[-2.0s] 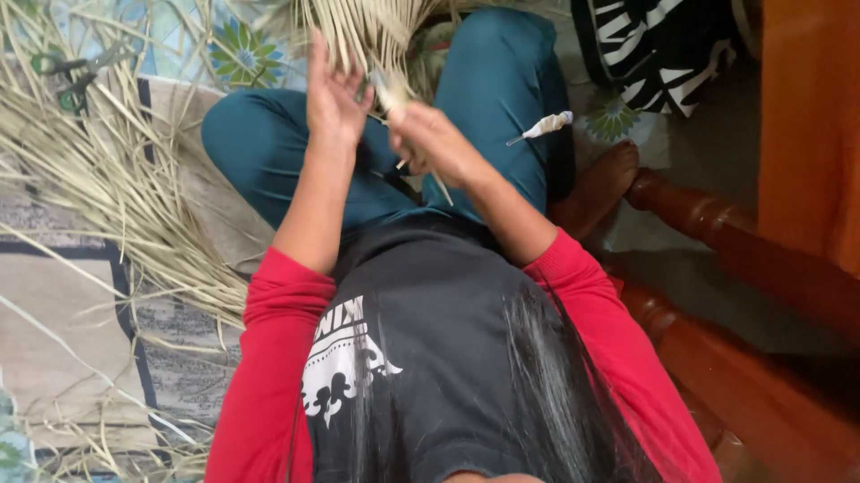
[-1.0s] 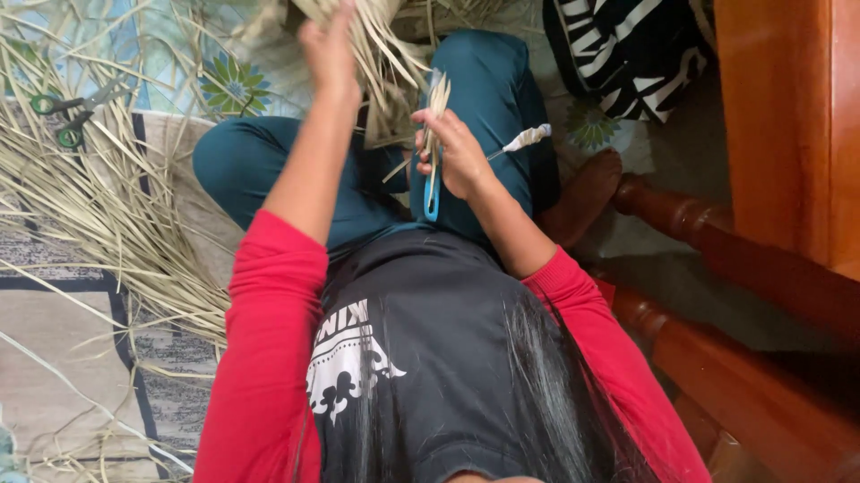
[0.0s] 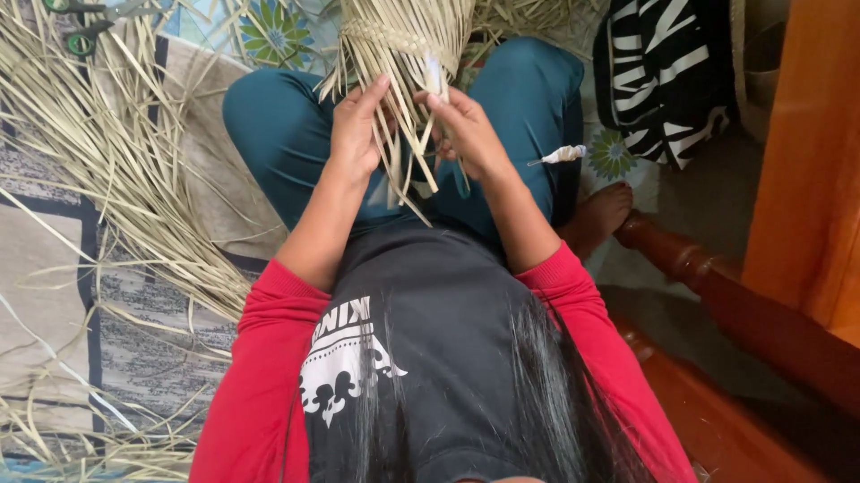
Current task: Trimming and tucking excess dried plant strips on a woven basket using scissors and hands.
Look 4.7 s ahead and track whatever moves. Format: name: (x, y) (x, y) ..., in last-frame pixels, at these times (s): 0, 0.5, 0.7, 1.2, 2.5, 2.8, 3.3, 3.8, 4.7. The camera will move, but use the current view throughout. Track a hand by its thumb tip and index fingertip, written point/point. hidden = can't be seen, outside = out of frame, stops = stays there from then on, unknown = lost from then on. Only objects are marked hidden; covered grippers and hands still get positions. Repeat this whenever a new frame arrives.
woven straw basket: (403, 40) (413, 49) (415, 47) (419, 47) (421, 50) (423, 49) (423, 51) (426, 50) (435, 51)
small blue-handled knife: (442, 114) (442, 137) (438, 138) (452, 145) (443, 137) (465, 122) (454, 135) (460, 138) (511, 92)
left hand: (380, 82)/(385, 86) (400, 91)/(395, 96) (402, 88)/(404, 88) (418, 94)/(419, 88) (415, 94)/(418, 95) (424, 94)/(424, 95) (421, 91)/(425, 91) (424, 94)/(429, 95) (440, 100)/(427, 109)
right hand: (432, 101)/(419, 96) (429, 125)/(419, 122) (425, 131)/(425, 139) (453, 119)/(442, 145) (448, 135)/(442, 149) (440, 135)/(457, 132) (445, 127)/(454, 141) (449, 123)/(455, 148) (504, 94)/(497, 78)

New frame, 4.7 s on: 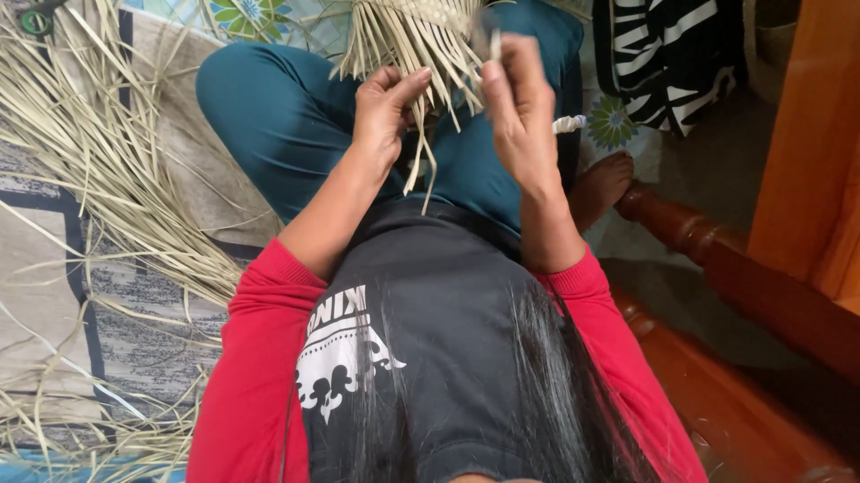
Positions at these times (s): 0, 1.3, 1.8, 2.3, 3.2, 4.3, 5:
small blue-handled knife: (497, 67) (442, 114) (445, 87) (444, 108) (434, 99) (435, 107) (477, 99)
left hand: (422, 76)/(408, 86) (409, 75)/(413, 71) (413, 69)/(414, 72) (400, 64)/(408, 74) (408, 68)/(422, 62) (397, 66)/(410, 61) (372, 54)/(390, 45)
right hand: (489, 69)/(481, 51) (432, 102)/(436, 123) (424, 101)/(431, 92) (435, 89)/(441, 115) (423, 94)/(434, 108) (426, 95)/(433, 121) (471, 81)/(466, 108)

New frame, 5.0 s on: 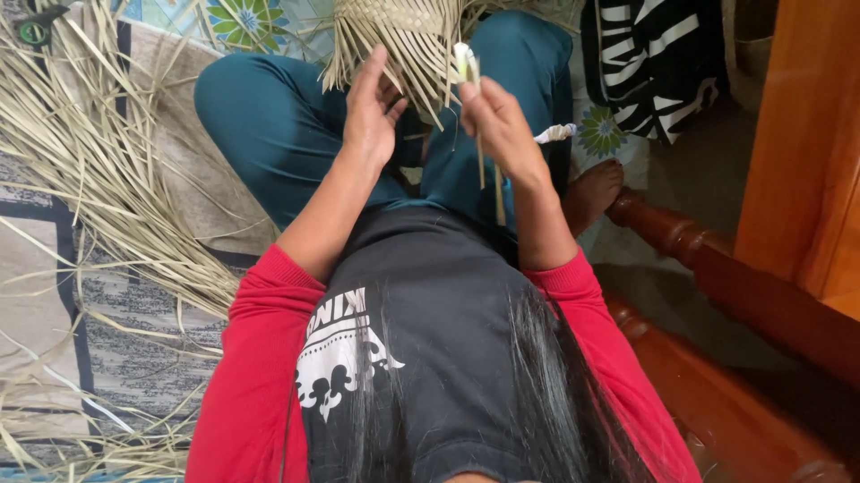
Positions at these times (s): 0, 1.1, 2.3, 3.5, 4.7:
small blue-handled knife: (474, 105) (444, 102) (439, 118) (439, 117) (482, 100)
left hand: (372, 62)/(389, 53) (397, 73)/(410, 73) (402, 73)/(396, 62) (401, 75)/(407, 79) (387, 62)/(400, 69)
right hand: (469, 87)/(464, 114) (419, 115)/(446, 111) (423, 102)/(432, 104) (428, 96)/(430, 124) (480, 72)/(472, 105)

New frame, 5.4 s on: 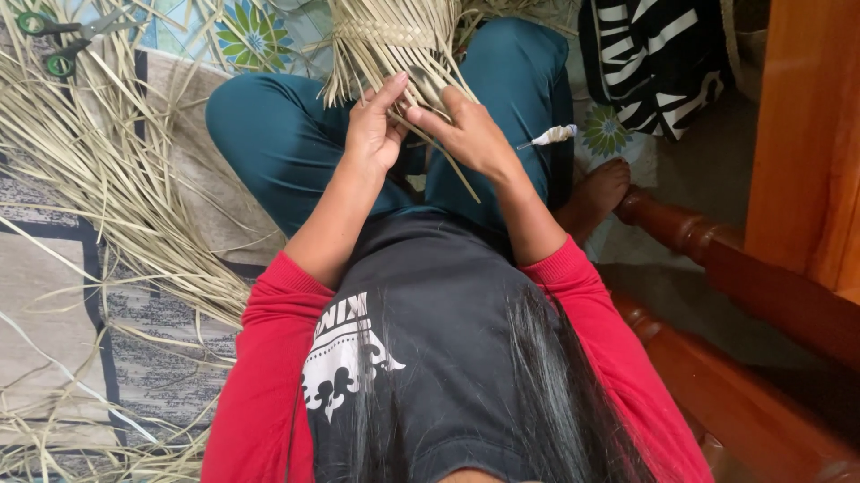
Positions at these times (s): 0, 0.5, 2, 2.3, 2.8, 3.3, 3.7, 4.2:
small blue-handled knife: (438, 115) (433, 118) (434, 120) (432, 123) (430, 121) (460, 110) (458, 110) (448, 95)
left hand: (397, 80)/(397, 80) (395, 82)/(392, 79) (400, 86)/(400, 83) (398, 85)/(400, 78) (395, 87)/(407, 80) (381, 82)/(391, 83) (371, 77)/(382, 78) (381, 82)/(360, 78)
right hand: (415, 115)/(436, 115) (429, 106)/(442, 131) (414, 124)/(436, 125) (425, 108)/(434, 133) (422, 111)/(430, 136) (454, 93)/(455, 123) (454, 93)/(460, 124) (435, 91)/(434, 103)

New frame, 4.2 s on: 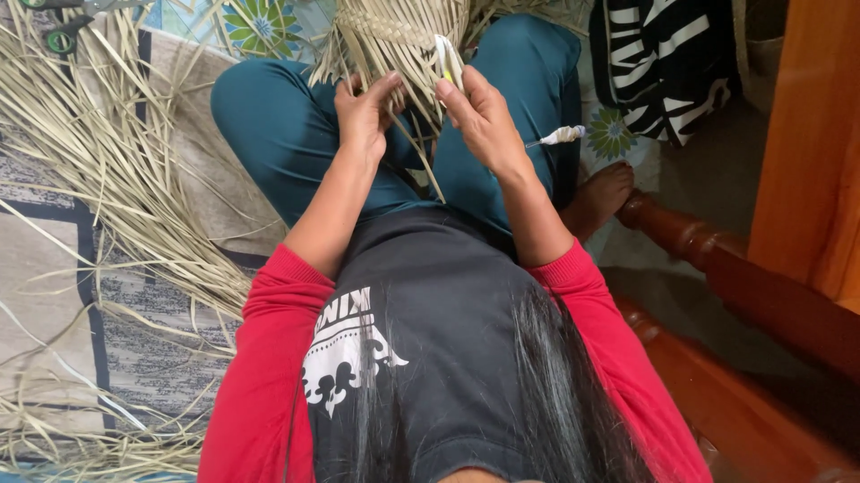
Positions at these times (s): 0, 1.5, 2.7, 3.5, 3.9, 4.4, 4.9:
small blue-handled knife: (456, 91) (422, 113) (457, 110) (446, 130) stops
left hand: (387, 77)/(366, 72) (393, 78)/(401, 79) (392, 75)/(393, 71) (402, 76)/(404, 77) stops
right hand: (442, 86)/(442, 98) (418, 98)/(421, 125) (444, 89)/(435, 97) (431, 107)/(432, 128) stops

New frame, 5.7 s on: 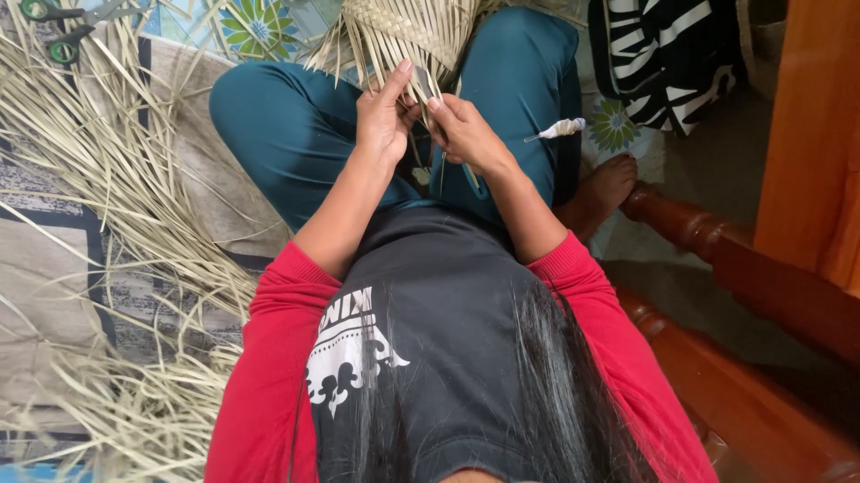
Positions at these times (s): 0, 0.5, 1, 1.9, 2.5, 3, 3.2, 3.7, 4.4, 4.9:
woven straw basket: (406, 30) (398, 28) (380, 30) outside stops
small blue-handled knife: (446, 127) (478, 114) (456, 123) (455, 91) (455, 94) (450, 75) (448, 67) (461, 41) (319, 153) (201, 342)
left hand: (402, 67)/(401, 77) (387, 64)/(390, 64) (345, 57)/(359, 56) (389, 111)/(405, 96) (456, 19)/outside (612, 327)/(643, 305) (461, 198)/(479, 149) (330, 174)/(271, 133) (283, 108)/(302, 81) (238, 335)/(206, 340)
right hand: (432, 100)/(432, 124) (470, 74)/(467, 98) (456, 85)/(433, 99) (445, 92)/(429, 59) (440, 49)/(427, 68) (463, 78)/(458, 27) (446, 81)/(431, 28) (450, 76)/(445, 22) (379, 177)/(352, 144) (515, 146)/(552, 89)

